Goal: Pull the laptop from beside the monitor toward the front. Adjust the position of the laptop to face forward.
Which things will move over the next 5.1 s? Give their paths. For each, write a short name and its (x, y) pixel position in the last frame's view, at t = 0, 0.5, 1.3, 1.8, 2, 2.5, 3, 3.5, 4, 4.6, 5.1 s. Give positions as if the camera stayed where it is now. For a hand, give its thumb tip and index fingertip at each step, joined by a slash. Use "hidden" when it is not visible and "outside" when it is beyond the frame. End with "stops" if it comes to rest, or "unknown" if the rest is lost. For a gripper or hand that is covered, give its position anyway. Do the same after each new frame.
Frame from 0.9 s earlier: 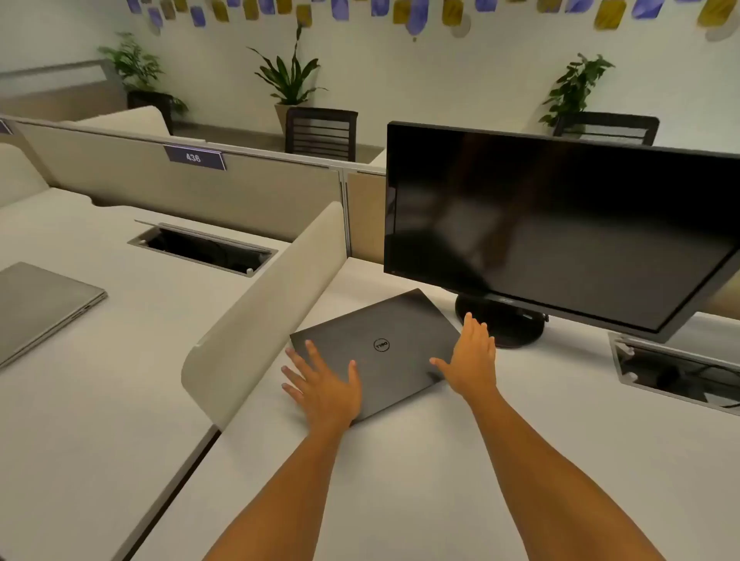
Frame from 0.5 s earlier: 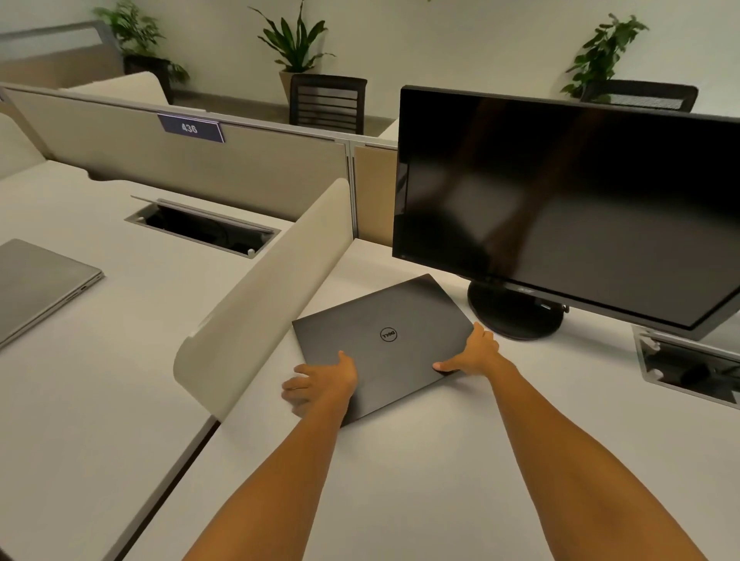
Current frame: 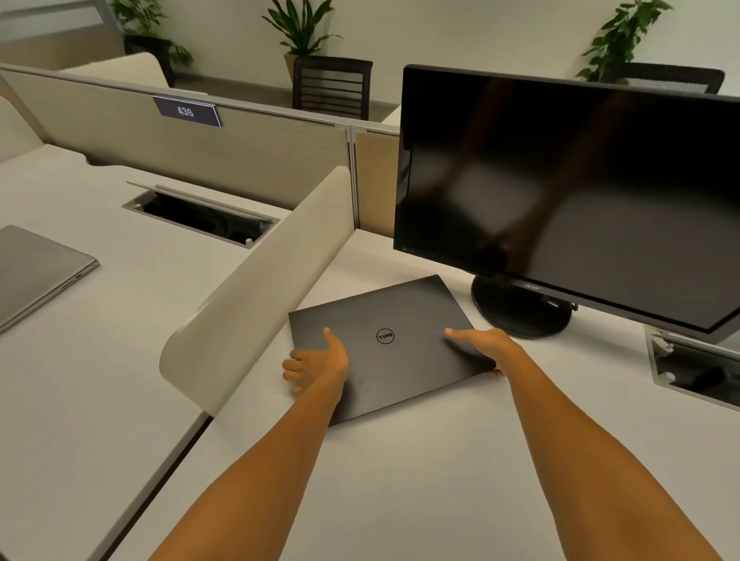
dark gray Dell laptop: (387, 342) (391, 362) (483, 515) outside outside outside (480, 559) (482, 560) outside stops
left hand: (324, 328)/(296, 359) (319, 323)/(286, 363) (410, 545)/(382, 515) outside/(378, 548) outside/(376, 536) outside/(388, 441) outside/(468, 514) outside/(471, 514) outside/(479, 522) outside/(432, 478) (469, 555)/(366, 445)
right hand: (445, 328)/(482, 336) (452, 361)/(479, 366) (587, 550)/(605, 538) outside outside (569, 560)/outside (549, 494)/(572, 466) (549, 494)/(573, 466) (569, 519)/(594, 490) outside/(641, 537) outside

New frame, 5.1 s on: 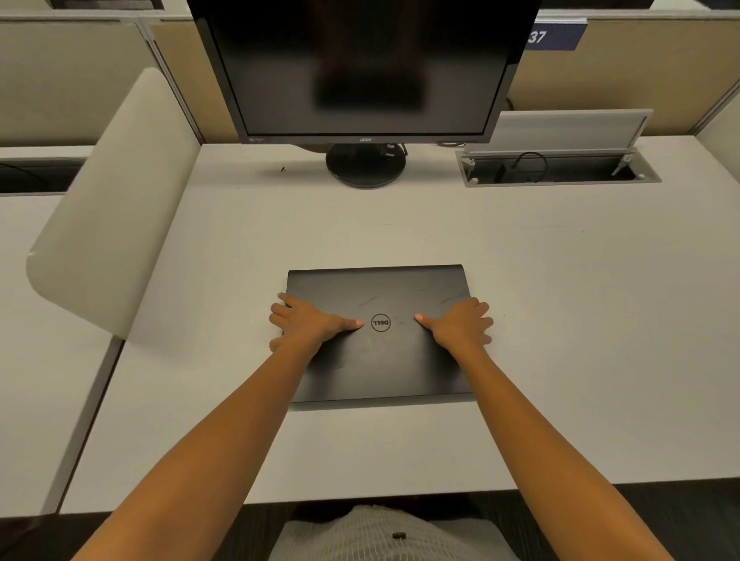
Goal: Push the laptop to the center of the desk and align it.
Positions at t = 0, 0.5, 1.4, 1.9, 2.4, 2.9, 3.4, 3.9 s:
dark gray Dell laptop: (382, 331) (382, 331) (382, 342) (381, 345) stops
left hand: (365, 323)/(274, 298) (363, 323)/(272, 300) (363, 334)/(276, 317) (363, 338)/(279, 322) (319, 314)/(280, 310) (325, 335)/(279, 307) stops
right hand: (415, 316)/(474, 304) (417, 318)/(473, 305) (420, 327)/(476, 312) (420, 330)/(473, 318) (434, 319)/(467, 301) (447, 325)/(470, 294) (448, 333)/(472, 301) (449, 332)/(471, 300)

